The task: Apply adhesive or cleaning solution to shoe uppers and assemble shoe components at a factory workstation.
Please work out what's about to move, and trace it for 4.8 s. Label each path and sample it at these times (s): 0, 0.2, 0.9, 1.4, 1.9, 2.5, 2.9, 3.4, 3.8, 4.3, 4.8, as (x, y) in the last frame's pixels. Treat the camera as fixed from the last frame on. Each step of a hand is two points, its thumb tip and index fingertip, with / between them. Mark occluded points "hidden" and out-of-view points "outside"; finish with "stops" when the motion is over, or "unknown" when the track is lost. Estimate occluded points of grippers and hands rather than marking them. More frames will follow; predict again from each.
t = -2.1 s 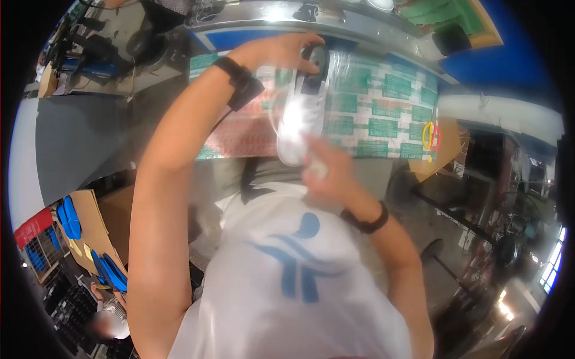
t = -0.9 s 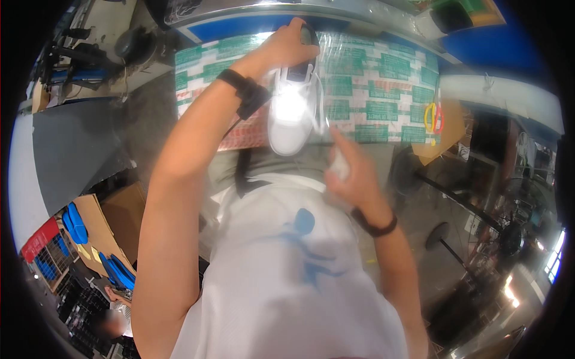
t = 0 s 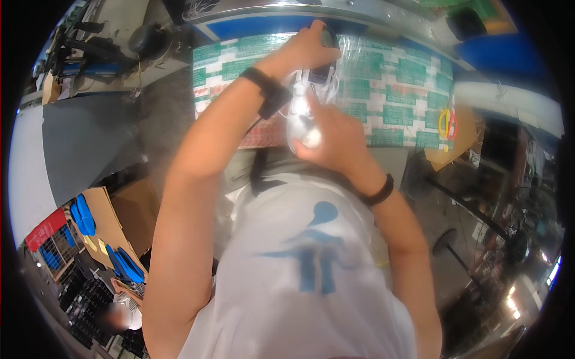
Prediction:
white sneaker on a green last: (311, 92) (314, 88) (311, 94) (311, 98) (314, 94) (302, 88) (258, 32) outside outside stops
white sneaker on a green last: hidden hidden hidden hidden hidden outside outside outside outside outside (300, 83)
white-handled lace hook tool: (312, 137) (298, 126) (293, 153) (324, 145) (314, 146) (322, 118) (328, 106) (328, 112) (321, 112) (322, 110) (351, 97)
left hand: (335, 52)/(320, 27) (336, 53)/(319, 26) (333, 53)/(318, 28) (331, 52)/(320, 28) (335, 54)/(321, 29) (289, 70)/(277, 56) (253, 38)/(232, 14) outside outside outside (317, 103)/(291, 72)
right hand: (297, 144)/(308, 96) (281, 136)/(293, 117) (280, 161)/(300, 149) (306, 149)/(324, 139) (300, 154)/(321, 141) (310, 115)/(317, 106) (315, 111)/(328, 87) (317, 112)/(331, 98) (312, 113)/(329, 104) (311, 111)/(328, 102) (336, 99)/(349, 78)

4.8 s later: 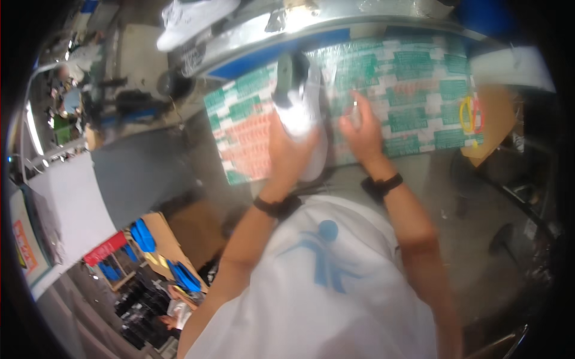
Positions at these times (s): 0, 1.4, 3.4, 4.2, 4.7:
white sneaker on a green last: (302, 112) (301, 120) (308, 126) stops
white-handled lace hook tool: (354, 115) (308, 163) (317, 162) (330, 200) (336, 181)
left hand: (319, 130)/(290, 105) (240, 103)/(237, 94) (318, 91)/(306, 55) (315, 90)/(304, 54) (313, 91)/(301, 54)
right hand: (338, 122)/(349, 95) (301, 165)/(297, 113) (305, 168)/(303, 121) (318, 206)/(316, 157) (325, 186)/(325, 135)

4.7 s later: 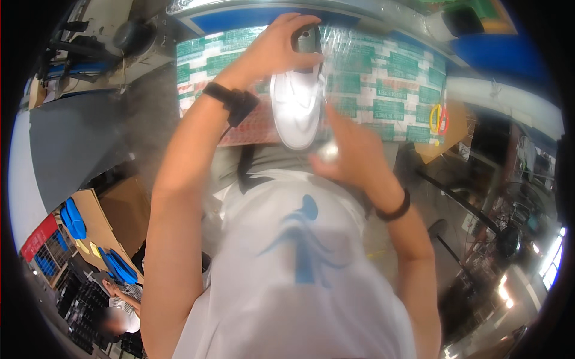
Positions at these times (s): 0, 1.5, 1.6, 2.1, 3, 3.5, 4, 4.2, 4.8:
white sneaker on a green last: (299, 93) (301, 93) (303, 94) (295, 80) outside outside outside hidden hidden
white sneaker on a green last: outside outside outside outside outside outside outside outside (303, 91)
white-handled lace hook tool: (328, 151) (313, 153) (307, 143) (321, 146) (321, 103) (318, 106) (316, 104) (315, 102) (331, 109)
left hand: (319, 58)/(317, 20) (320, 60)/(324, 21) (320, 61)/(324, 22) (306, 56)/(308, 12) outside outside outside outside (283, 98)/(275, 91)
right hand: (311, 156)/(328, 102) (294, 156)/(308, 113) (291, 148)/(303, 121) (300, 147)/(311, 131) (310, 104)/(323, 88) (309, 107)/(325, 97) (305, 105)/(323, 94) (304, 105)/(322, 94) (314, 112)/(327, 87)

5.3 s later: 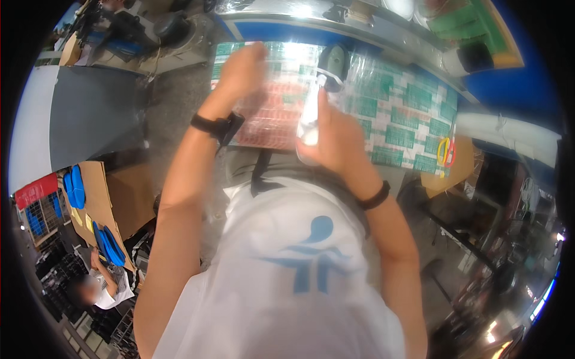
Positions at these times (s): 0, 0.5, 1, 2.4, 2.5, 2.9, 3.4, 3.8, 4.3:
white sneaker on a green last: (318, 101) (323, 101) (316, 103) (322, 111) stops
white-handled lace hook tool: (310, 136) (313, 132) (315, 127) (363, 189) (358, 201) (353, 142) (328, 179) (309, 145) (324, 171)
left hand: (276, 65)/(273, 52) (331, 85)/(342, 60) (326, 81)/(343, 50) (336, 87)/(343, 53) stops
right hand: (299, 139)/(322, 90) (284, 149)/(302, 110) (297, 125)/(319, 92) (345, 196)/(360, 151) (342, 210)/(353, 166) (336, 148)/(348, 112) (311, 183)/(335, 131) (292, 148)/(309, 133) (307, 175)/(324, 163)

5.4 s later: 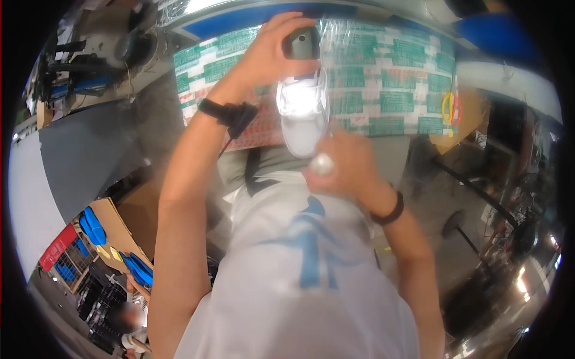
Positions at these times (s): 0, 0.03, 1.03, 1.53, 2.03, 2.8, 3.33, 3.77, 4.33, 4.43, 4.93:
white sneaker on a green last: (303, 97) (303, 97) (303, 97) (295, 94) (238, 73) (157, 1) (157, 1) (157, 1) (157, 1) (157, 1) hidden
white sneaker on a green last: hidden hidden hidden outside outside outside outside (245, 26) (287, 87) (282, 86) (280, 83)
white-handled lace hook tool: (322, 163) (320, 155) (318, 167) (335, 123) (319, 107) (338, 99) (339, 100) (341, 93) (318, 133) (292, 132) (290, 114)
left hand: (313, 65)/(314, 24) (312, 66)/(313, 25) (312, 69)/(313, 26) (287, 69)/(266, 30) (238, 58)/(216, 43) outside outside (260, 33)/(233, 16) (265, 72)/(250, 51) (267, 56)/(252, 27) (272, 56)/(277, 16)
right hand: (304, 174)/(322, 157) (302, 166)/(321, 150) (299, 172)/(316, 155) (322, 128)/(336, 104) (305, 113)/(315, 80) (327, 101)/(341, 87) (328, 100)/(344, 88) (329, 94)/(343, 81) (304, 132)/(315, 78) (284, 137)/(288, 75) (277, 128)/(280, 70)

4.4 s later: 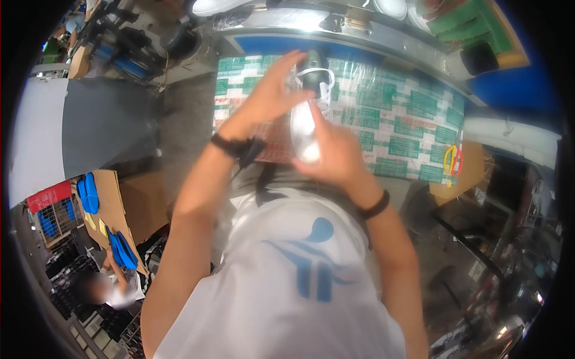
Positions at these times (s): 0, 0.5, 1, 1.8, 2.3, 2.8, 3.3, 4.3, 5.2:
white-handled lace hook tool: (310, 153) (312, 137) (302, 170) (352, 135) (347, 143) (339, 172) (316, 153) (319, 183) (319, 150)
left hand: (305, 83)/(299, 55) (308, 84)/(321, 51) (308, 92)/(320, 51) (326, 88)/(330, 53) stops
right hand: (302, 156)/(319, 103) (298, 146)/(312, 97) (287, 180)/(293, 137) (342, 142)/(364, 111) (331, 150)/(341, 111) (325, 178)/(339, 127) (300, 159)/(309, 124) (303, 182)/(319, 170) (305, 161)/(326, 147)

